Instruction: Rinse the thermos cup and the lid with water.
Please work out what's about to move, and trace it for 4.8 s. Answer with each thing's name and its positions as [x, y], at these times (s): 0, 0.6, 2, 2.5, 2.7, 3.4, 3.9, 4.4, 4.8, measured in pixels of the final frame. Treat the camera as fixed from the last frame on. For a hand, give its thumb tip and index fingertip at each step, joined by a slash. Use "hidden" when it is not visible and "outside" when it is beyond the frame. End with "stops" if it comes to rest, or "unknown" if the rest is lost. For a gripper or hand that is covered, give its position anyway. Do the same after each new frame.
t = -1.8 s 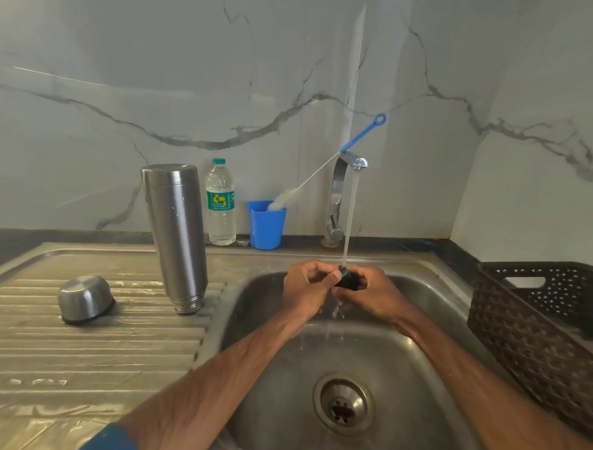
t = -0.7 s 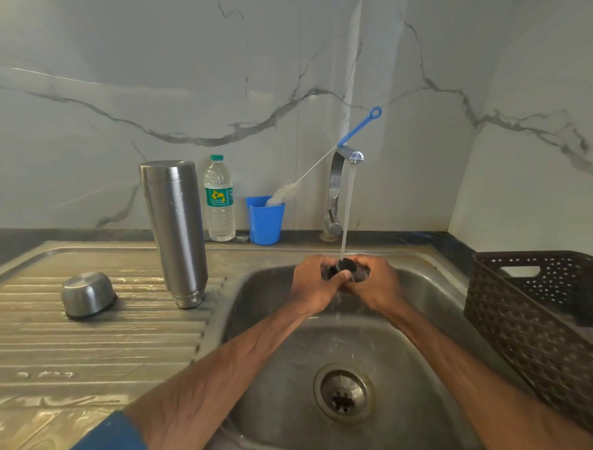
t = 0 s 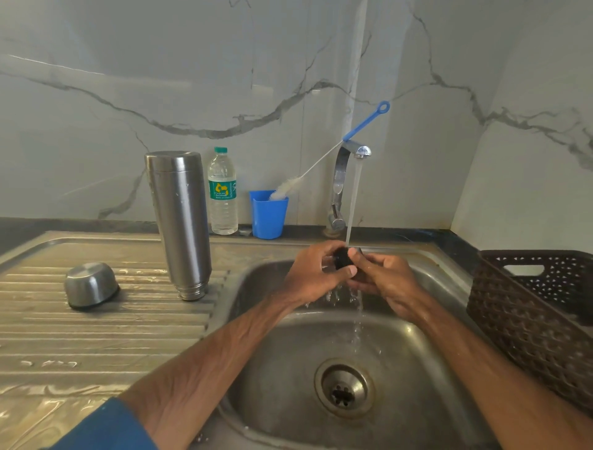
black thermos stopper lid: [342, 259] [339, 258] [348, 256] [353, 261] [354, 261] [358, 263] [346, 269] [355, 269] [360, 270]
left hand: [354, 267]/[350, 246] [347, 274]/[347, 250] [332, 251]/[349, 261] [359, 272]/[346, 250] [361, 271]/[348, 249] [347, 252]/[344, 242] [339, 244]/[339, 261] [334, 253]/[338, 248] [341, 262]/[344, 258]
right hand: [351, 255]/[348, 259] [347, 261]/[342, 248] [342, 267]/[344, 268] [339, 282]/[346, 256] [341, 277]/[348, 260] [353, 256]/[344, 267] [343, 260]/[330, 277] [359, 256]/[344, 269] [361, 257]/[347, 269]

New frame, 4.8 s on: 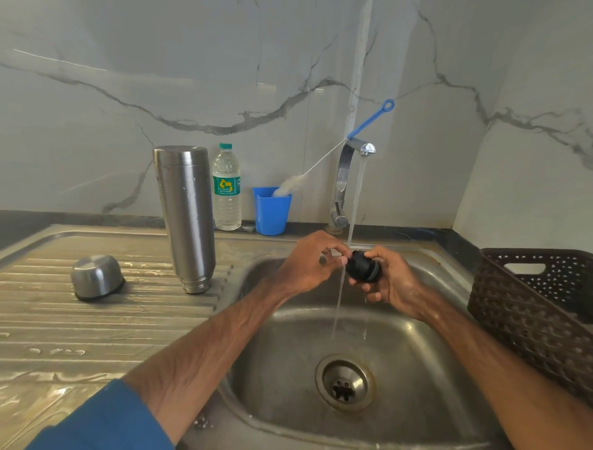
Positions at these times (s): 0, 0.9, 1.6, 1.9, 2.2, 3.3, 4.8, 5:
black thermos stopper lid: [362, 266] [355, 269] [354, 266] [354, 264] [350, 263] [367, 260] [361, 261] [363, 260]
left hand: [344, 259]/[347, 255] [341, 257]/[351, 248] [339, 255]/[342, 256] [336, 256]/[342, 251] [335, 255]/[345, 248] [345, 246]/[345, 240] [352, 240]/[354, 234] [359, 247]/[359, 235]
right hand: [364, 253]/[350, 266] [354, 254]/[344, 264] [352, 250]/[342, 262] [352, 249]/[343, 256] [348, 253]/[342, 253] [375, 249]/[350, 258] [362, 241]/[344, 250] [375, 233]/[347, 253]

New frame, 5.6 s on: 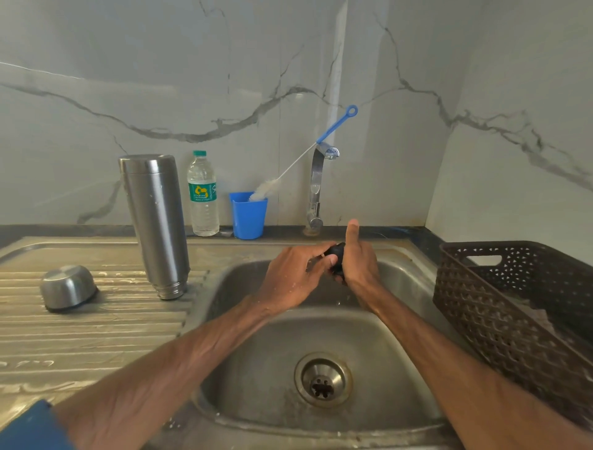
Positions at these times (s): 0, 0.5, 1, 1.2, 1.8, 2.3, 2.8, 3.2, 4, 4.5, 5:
black thermos stopper lid: [336, 259] [326, 253] [336, 230] [323, 269] [328, 242] [276, 256] [139, 229] [90, 224] [133, 273] stops
steel thermos cup: [68, 288] [68, 288] [68, 288] [68, 288] [68, 288] [68, 288] [68, 288] [68, 288] [68, 288] [74, 291] [77, 232]
left hand: [337, 253]/[337, 252] [311, 255]/[311, 227] [298, 247]/[307, 236] [296, 250]/[304, 240] [294, 253]/[299, 239] [278, 286]/[275, 246] [170, 245]/[156, 212] [119, 237]/[100, 210] [144, 286]/[128, 272] [91, 308]/[82, 280] [105, 248]/[70, 212]
right hand: [356, 222]/[332, 258] [309, 256]/[321, 244] [319, 238]/[331, 229] [307, 275]/[318, 268] [308, 254]/[321, 252] [248, 263]/[265, 254] [198, 199]/[182, 233] [199, 233]/[196, 261] [195, 248]/[192, 275] stops

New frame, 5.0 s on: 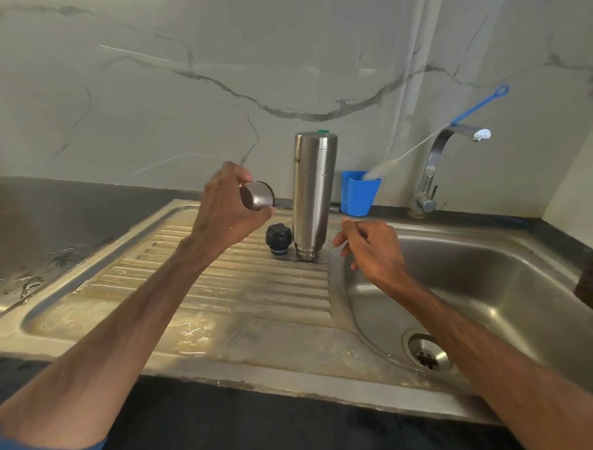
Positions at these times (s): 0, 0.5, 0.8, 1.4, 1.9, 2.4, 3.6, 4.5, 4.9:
steel thermos cup: [257, 196] [364, 206] [442, 215] [462, 243] [452, 248] [447, 250] [450, 239] [443, 251] [444, 250]
left hand: [273, 211]/[249, 179] [378, 228]/[354, 191] [426, 240]/[419, 210] [419, 204]/[439, 185] [407, 206]/[439, 188] [393, 230]/[408, 199] [419, 270]/[418, 246] [452, 234]/[444, 238] [442, 270]/[441, 251]
right hand: [345, 219]/[337, 241] [362, 212]/[353, 212] [419, 232]/[432, 210] [438, 256]/[457, 236] [430, 261]/[447, 242] [426, 266]/[442, 248] [429, 257]/[437, 242] [445, 235]/[415, 268] [431, 260]/[438, 247]

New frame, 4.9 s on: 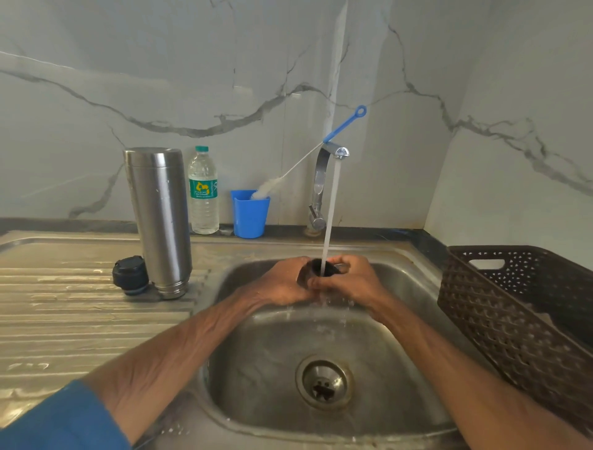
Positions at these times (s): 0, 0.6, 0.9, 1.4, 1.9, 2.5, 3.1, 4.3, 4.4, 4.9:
steel thermos cup: [322, 272] [332, 260] [329, 266] [322, 269] [325, 269] [314, 263] [326, 267] [324, 268] [322, 267] [333, 263]
left hand: [325, 293]/[326, 271] [328, 302]/[324, 275] [331, 302]/[321, 271] [330, 286]/[321, 260] [330, 264]/[329, 260] [305, 244]/[311, 262] [317, 257]/[319, 262] [319, 269]/[326, 257] [316, 260]/[321, 247] [334, 266]/[335, 259]
right hand: [312, 283]/[322, 267] [313, 273]/[330, 256] [313, 279]/[328, 268] [326, 256]/[320, 261] [335, 262]/[315, 272] [319, 259]/[310, 263] [318, 259]/[320, 266] [323, 269]/[321, 275] [321, 273]/[320, 280] [322, 283]/[330, 259]

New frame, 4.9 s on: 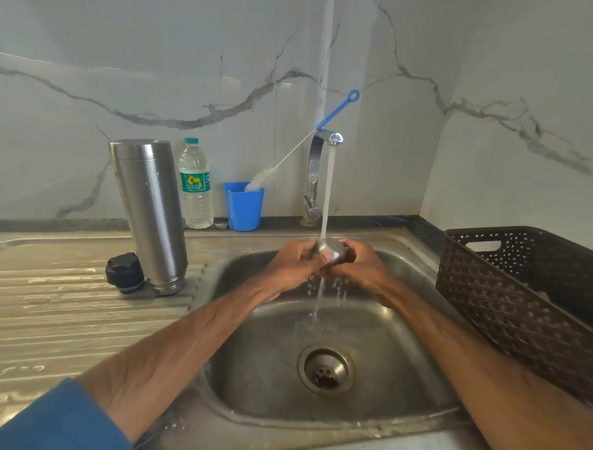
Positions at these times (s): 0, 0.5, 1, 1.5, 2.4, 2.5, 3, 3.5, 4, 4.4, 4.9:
steel thermos cup: [331, 252] [322, 259] [324, 255] [321, 262] [321, 262] [321, 262] [321, 266] [319, 263] [319, 253] [323, 252] [328, 248]
left hand: [331, 254]/[333, 248] [314, 254]/[316, 245] [310, 264]/[312, 255] [303, 273]/[310, 271] [312, 228]/[314, 212] [311, 230]/[315, 208] [311, 227]/[312, 194] [310, 276]/[313, 263] [309, 256]/[308, 243] [309, 250]/[311, 238] [291, 245]/[296, 230]
right hand: [320, 273]/[327, 248] [311, 279]/[324, 256] [314, 275]/[326, 251] [310, 279]/[325, 259] [308, 278]/[321, 256] [308, 277]/[320, 257] [308, 282]/[320, 260] [307, 257]/[314, 264] [308, 271]/[314, 259] [306, 271]/[322, 255] [309, 254]/[330, 256]

